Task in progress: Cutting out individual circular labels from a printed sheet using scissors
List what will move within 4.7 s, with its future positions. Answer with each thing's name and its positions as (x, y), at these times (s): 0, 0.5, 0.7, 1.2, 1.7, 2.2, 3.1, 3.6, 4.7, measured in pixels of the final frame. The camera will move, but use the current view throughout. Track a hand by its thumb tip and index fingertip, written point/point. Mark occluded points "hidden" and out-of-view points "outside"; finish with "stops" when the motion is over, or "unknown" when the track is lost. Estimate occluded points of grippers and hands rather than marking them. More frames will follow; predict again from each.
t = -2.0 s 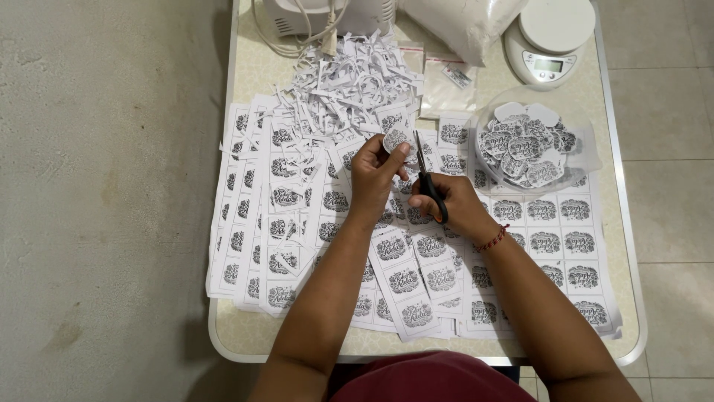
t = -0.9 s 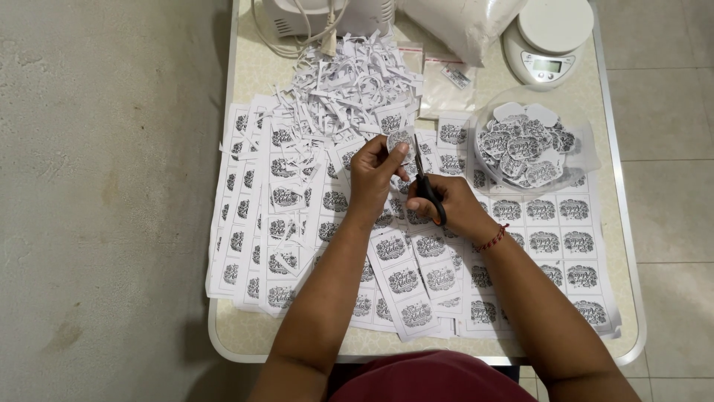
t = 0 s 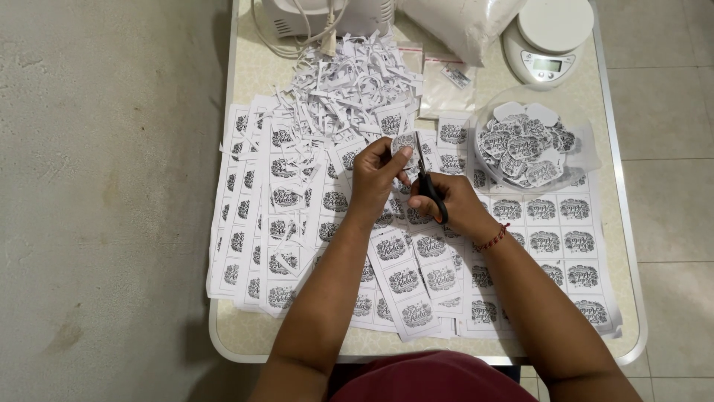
black and orange scissors: (426, 182) (426, 182) (424, 181) (425, 182) (425, 183) (424, 181) (421, 186) (443, 170) (457, 166)
rounded printed paper label: (404, 146) (401, 146) (400, 147) (403, 153) (402, 152) (397, 150) (388, 145) (382, 137) (417, 141)
left hand: (408, 149)/(406, 157) (406, 148)/(403, 155) (402, 142)/(405, 149) (408, 150)/(406, 155) (403, 146)/(400, 146) (403, 143)/(401, 143) (397, 142)/(396, 140) (357, 129)/(379, 116) (369, 136)/(424, 116)
right hand: (409, 198)/(415, 200) (408, 199)/(416, 202) (406, 199)/(415, 203) (405, 199)/(414, 203) (404, 199)/(414, 202) (406, 199)/(415, 204) (404, 203)/(413, 205) (424, 183)/(419, 182) (437, 172)/(423, 155)

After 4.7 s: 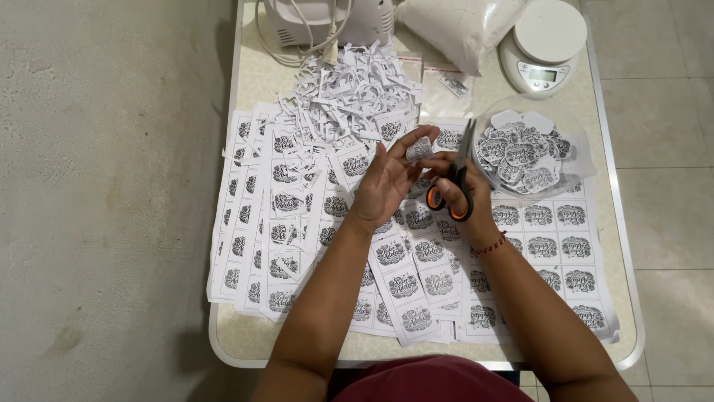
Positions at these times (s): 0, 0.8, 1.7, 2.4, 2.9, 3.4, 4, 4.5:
rounded printed paper label: (418, 148) (421, 147) (518, 127) stops
left hand: (371, 143)/(425, 124) (407, 153)/(404, 151) (397, 147)/(401, 139) (396, 144)/(401, 138) (399, 144)/(403, 138) (412, 167)/(405, 154) (407, 155)/(400, 151) (415, 165)/(413, 146)
right hand: (438, 178)/(424, 162) (458, 169)/(435, 162) (638, 157)/(603, 160) unknown

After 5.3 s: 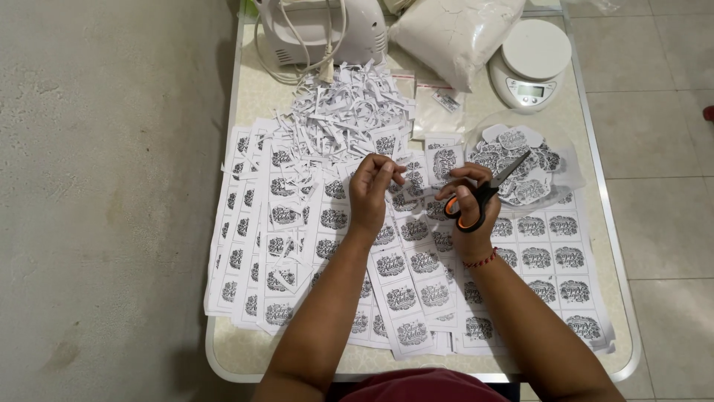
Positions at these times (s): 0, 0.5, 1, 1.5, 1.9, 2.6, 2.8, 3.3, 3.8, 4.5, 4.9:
black and orange scissors: (484, 192) (478, 193) (475, 193) (448, 196) (430, 196) (439, 190) (440, 189) (425, 198) (420, 203) stops
square printed paper label: (443, 163) (434, 166) (431, 169) (391, 161) (390, 155) (388, 155) (392, 158) (390, 158) (394, 161) (388, 162) (387, 162)
left hand: (390, 165)/(398, 171) (397, 170)/(386, 142) (415, 181)/(415, 168) (397, 168)/(397, 160) (396, 165)/(391, 161) (396, 165)/(391, 157) (399, 167)/(394, 158) (397, 168)/(391, 160) (404, 171)/(397, 163) (397, 171)/(390, 166) (396, 169)/(390, 165)
right hand: (462, 188)/(457, 180) (455, 188)/(451, 178) (453, 191)/(447, 181) (413, 210)/(422, 173) (406, 212)/(413, 176) (413, 206)/(426, 169) (412, 205)/(426, 169) (406, 220)/(406, 193) (401, 220)/(400, 199) stops

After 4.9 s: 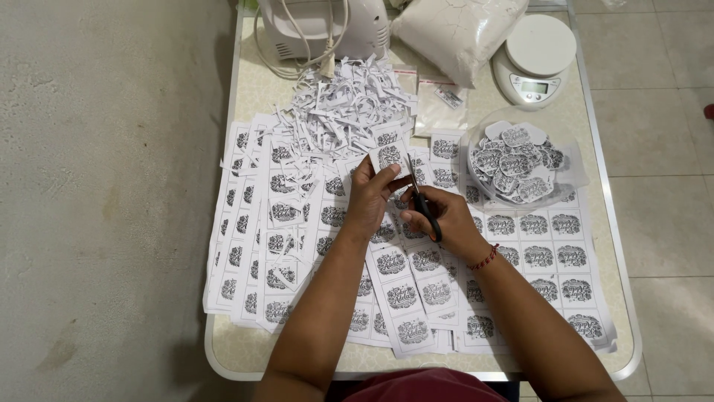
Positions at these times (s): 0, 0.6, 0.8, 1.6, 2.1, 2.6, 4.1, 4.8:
black and orange scissors: (419, 200) (418, 199) (417, 200) (418, 199) (420, 198) (421, 198) (439, 190) (423, 197)
square printed paper label: (389, 159) (386, 159) (386, 160) (390, 166) (394, 169) (394, 169) (403, 165) (392, 160)
left hand: (399, 166)/(392, 161) (394, 159)/(392, 153) (397, 157)/(395, 155) (401, 162)/(396, 165) (407, 167)/(401, 171) (406, 166)/(400, 169) (410, 169)/(407, 163) (405, 162)/(399, 167)
right hand: (401, 214)/(403, 201) (402, 215)/(404, 203) (402, 216)/(405, 206) (402, 216)/(404, 204) (404, 212)/(406, 203) (404, 210)/(406, 202) (421, 203)/(417, 183) (405, 216)/(405, 200)

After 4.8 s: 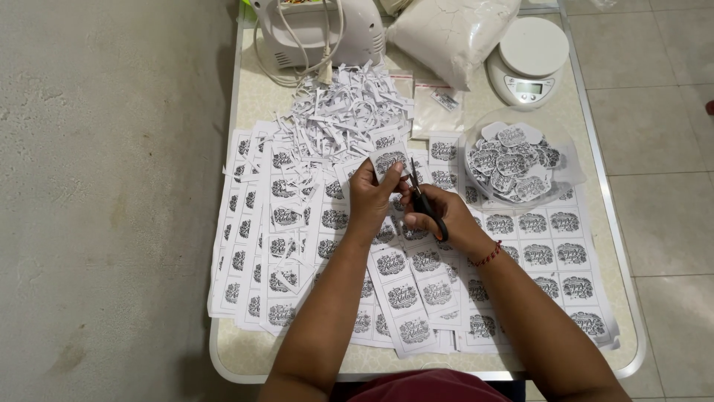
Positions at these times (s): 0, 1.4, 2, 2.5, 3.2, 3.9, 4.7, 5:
left hand: (401, 165)/(396, 170) (402, 165)/(397, 170) (407, 172)/(401, 177) (413, 174)/(406, 179) (401, 164)/(395, 164) (404, 164)/(396, 169) (400, 162)/(395, 165) (396, 158)/(394, 161)

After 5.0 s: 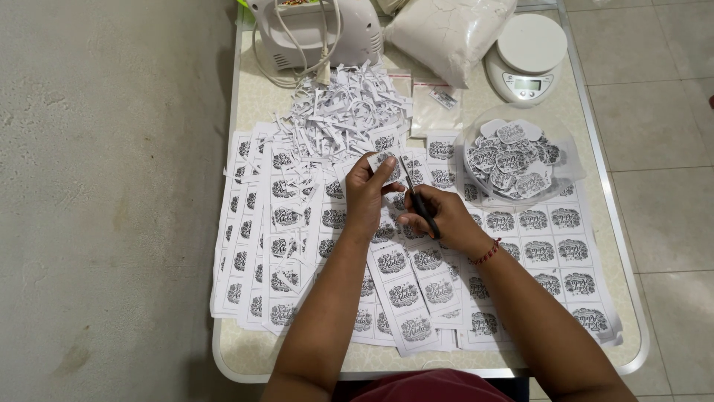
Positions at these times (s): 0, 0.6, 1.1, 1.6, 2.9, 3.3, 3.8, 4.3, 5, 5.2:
black and orange scissors: (416, 198) (416, 196) (421, 194) (428, 189) (419, 194) (418, 194) (418, 192) (421, 193) (426, 188) (428, 188)
square printed paper label: (385, 166) (389, 172) (392, 169) (396, 163) (396, 161) (393, 161) (392, 160) (395, 164) stops
left hand: (394, 158)/(392, 161) (400, 164)/(397, 166) (403, 166)/(399, 167) (403, 167)/(397, 168) (405, 163)/(392, 175) (400, 162)/(389, 172) (398, 161)/(391, 173) (403, 164)/(399, 175) (405, 166)/(401, 174) (407, 169)/(402, 167)
right hand: (400, 220)/(405, 209) (401, 217)/(405, 206) (404, 212)/(409, 205) (409, 202)/(411, 195) (403, 212)/(404, 196) (404, 213)/(406, 199) (403, 212)/(407, 201) (402, 210)/(407, 201) (408, 205)/(412, 197) (409, 203)/(412, 190)

